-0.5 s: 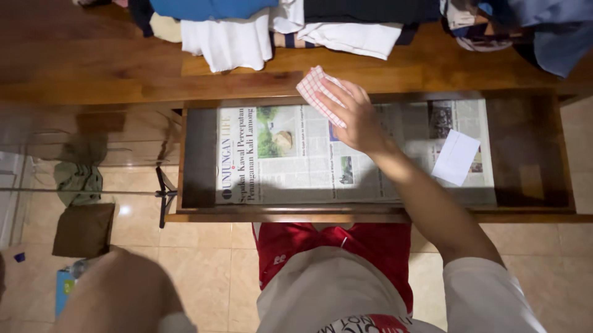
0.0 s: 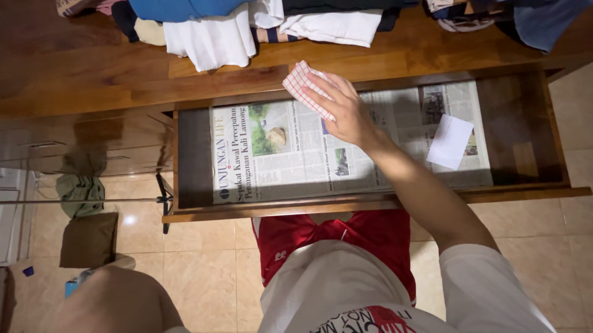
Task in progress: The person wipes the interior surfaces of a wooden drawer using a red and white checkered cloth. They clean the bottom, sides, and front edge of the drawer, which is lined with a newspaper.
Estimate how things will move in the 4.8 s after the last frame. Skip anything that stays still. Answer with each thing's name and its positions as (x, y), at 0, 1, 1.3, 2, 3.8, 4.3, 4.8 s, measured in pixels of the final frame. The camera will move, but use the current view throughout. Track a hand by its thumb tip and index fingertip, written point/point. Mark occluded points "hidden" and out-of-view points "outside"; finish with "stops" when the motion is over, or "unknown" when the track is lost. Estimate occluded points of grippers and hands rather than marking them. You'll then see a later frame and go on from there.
red and white checkered cloth: (308, 89) (337, 128) (338, 147) (339, 123) (343, 193) (334, 199) (324, 194)
left hand: (123, 127)/(108, 106) (328, 136)/(319, 112) (325, 152)/(319, 140) (323, 128)/(314, 109) unknown
right hand: (327, 109)/(304, 89) (342, 126)/(332, 122) (346, 140)/(338, 140) (352, 128)/(334, 114) (342, 189)/(335, 198) (336, 191)/(325, 197) (324, 191)/(322, 198)

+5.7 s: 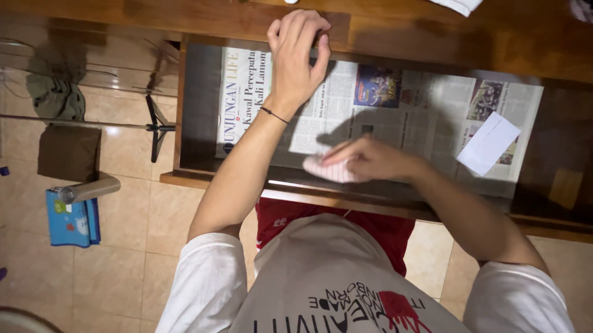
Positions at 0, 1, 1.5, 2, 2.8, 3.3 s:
red and white checkered cloth: (332, 168) (377, 91) (363, 114) (379, 95) (331, 162) (406, 67)
left hand: (325, 39)/(325, 29) (365, 81)/(360, 56) (368, 89)/(366, 72) (367, 68)/(357, 56) (267, 33)/(251, 11) (268, 27)/(253, 5)
right hand: (347, 167)/(325, 163) (392, 104)/(369, 95) (368, 118)/(367, 104) (387, 113)/(367, 60) (342, 167)/(332, 161) (411, 94)/(412, 65)

